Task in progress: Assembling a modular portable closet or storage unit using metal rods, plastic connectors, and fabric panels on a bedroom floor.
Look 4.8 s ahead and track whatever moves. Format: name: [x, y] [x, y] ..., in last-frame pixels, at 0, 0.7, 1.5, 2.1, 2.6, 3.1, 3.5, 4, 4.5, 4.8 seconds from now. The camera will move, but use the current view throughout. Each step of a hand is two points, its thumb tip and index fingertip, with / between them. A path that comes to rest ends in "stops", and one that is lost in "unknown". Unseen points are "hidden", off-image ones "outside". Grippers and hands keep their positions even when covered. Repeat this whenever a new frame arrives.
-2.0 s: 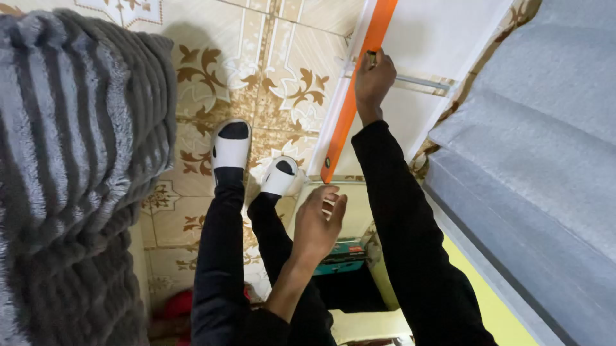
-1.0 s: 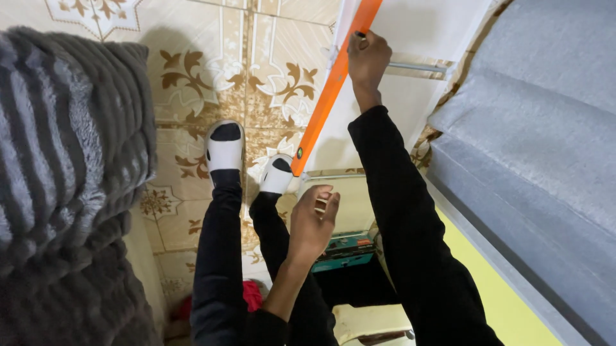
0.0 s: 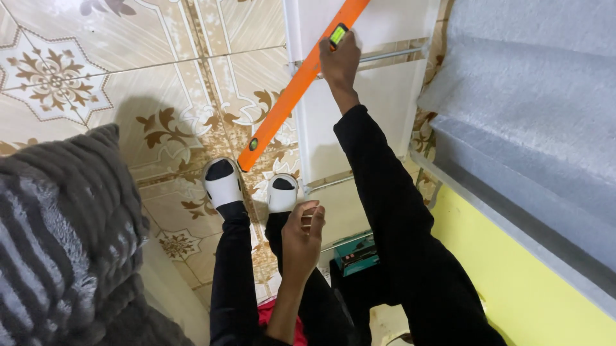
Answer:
orange spirit level: [335, 35] [355, 27] [340, 38] [317, 86] stops
left hand: [322, 209]/[318, 204] [317, 208]/[315, 203] [307, 209]/[305, 205] [302, 229]/[299, 226] [245, 337]/[253, 330] outside outside outside outside outside
right hand: [324, 38]/[333, 39] [318, 66]/[352, 46] [313, 73]/[346, 48] [305, 191]/[324, 172] outside/[253, 334] outside outside outside outside outside

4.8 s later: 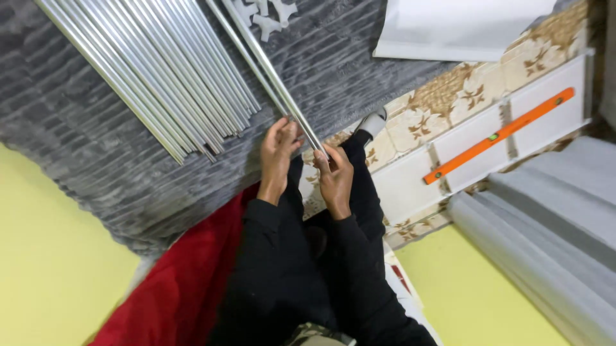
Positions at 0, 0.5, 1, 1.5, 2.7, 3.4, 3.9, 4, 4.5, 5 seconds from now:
silver metal rod: [268, 67] [280, 117] [365, 210] [395, 277] [386, 253] [386, 254] [385, 252] [388, 254] [387, 250] [379, 239]
silver metal rod: [248, 58] [313, 127] [401, 243] [423, 285] [434, 269] [436, 267] stops
left hand: [294, 125]/[288, 116] [317, 180]/[326, 169] [364, 286]/[362, 275] [398, 297]/[397, 289] [415, 282]/[412, 280] stops
right hand: [316, 151]/[317, 145] [341, 206]/[339, 197] [355, 293]/[349, 288] [400, 300]/[394, 292] [406, 279]/[401, 274] [411, 280]/[404, 275] [413, 280]/[406, 275] [419, 282]/[413, 278] [429, 275]/[420, 275] [426, 279]/[418, 282]

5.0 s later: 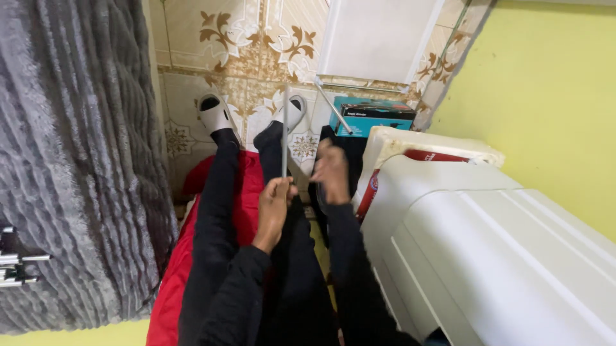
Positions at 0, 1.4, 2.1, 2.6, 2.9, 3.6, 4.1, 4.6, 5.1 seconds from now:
silver metal rod: [286, 135] outside outside outside outside outside stops
left hand: [283, 181]/[291, 181] outside outside outside outside outside outside outside outside
right hand: [325, 148]/[321, 159] outside outside outside outside outside outside outside outside

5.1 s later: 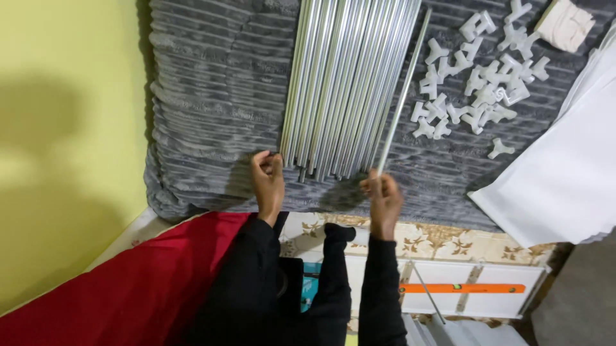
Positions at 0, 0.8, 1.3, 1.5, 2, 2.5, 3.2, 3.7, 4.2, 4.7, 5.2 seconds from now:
silver metal rod: [402, 94] [405, 140] [443, 276] [447, 304] outside outside outside outside [472, 338] [463, 336] [467, 336]
silver metal rod: [293, 79] [385, 133] [459, 247] [468, 308] outside outside outside outside outside outside outside
left hand: [279, 157]/[270, 155] [340, 219]/[338, 218] [398, 283]/[393, 280] [406, 327]/[396, 323] outside outside outside outside outside outside outside
right hand: [374, 174]/[371, 175] [375, 219]/[364, 218] [409, 324]/[399, 311] outside outside outside outside outside outside outside outside

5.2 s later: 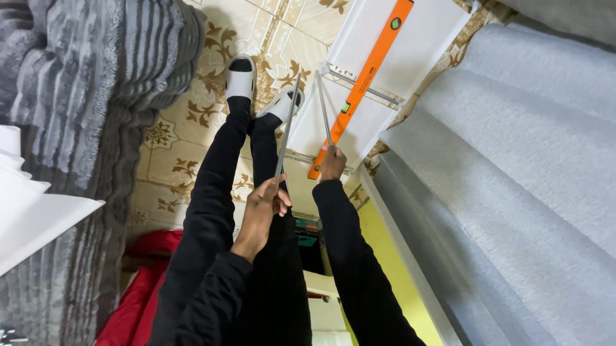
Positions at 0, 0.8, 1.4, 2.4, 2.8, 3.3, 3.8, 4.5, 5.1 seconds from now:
silver metal rod: [324, 111] [327, 101] [320, 87] [299, 73] stops
silver metal rod: [288, 128] [269, 121] [282, 119] [310, 114] [334, 21] outside outside outside outside
left hand: [274, 181]/[287, 177] [260, 178]/[274, 171] [269, 175]/[283, 170] [289, 196]/[295, 198] [255, 140]/[267, 142] [209, 34]/[226, 39] outside/[221, 4] outside/[233, 11] outside/[236, 13]
right hand: [333, 142]/[323, 147] [336, 127]/[334, 135] [330, 101]/[330, 111] [300, 170]/[287, 169] [360, 60]/[358, 61] outside outside outside outside

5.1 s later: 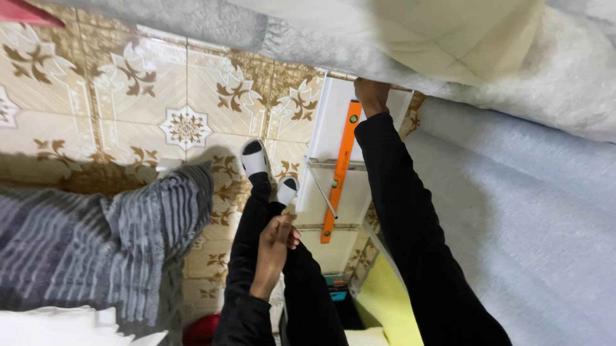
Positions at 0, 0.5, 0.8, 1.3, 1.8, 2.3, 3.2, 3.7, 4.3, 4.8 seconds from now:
orange spirit level: [338, 181] [338, 181] [338, 181] [338, 181] [338, 181] [338, 181] [362, 214] [378, 253] [393, 301] [360, 337]
silver metal rod: [345, 77] [355, 59] hidden hidden hidden hidden hidden hidden hidden hidden
left hand: [287, 220]/[297, 218] [280, 228]/[290, 228] [287, 247]/[296, 244] [338, 342]/[342, 338] outside outside [337, 288]/[339, 290] [339, 293]/[340, 292] [377, 319]/[378, 311] outside/[362, 337]
right hand: [362, 76]/[365, 74] [366, 80]/[380, 76] [359, 167]/[359, 162] [367, 295]/[364, 291] outside [347, 322]/[347, 313] [359, 229]/[357, 226] [368, 280]/[362, 270] outside/[360, 333] outside

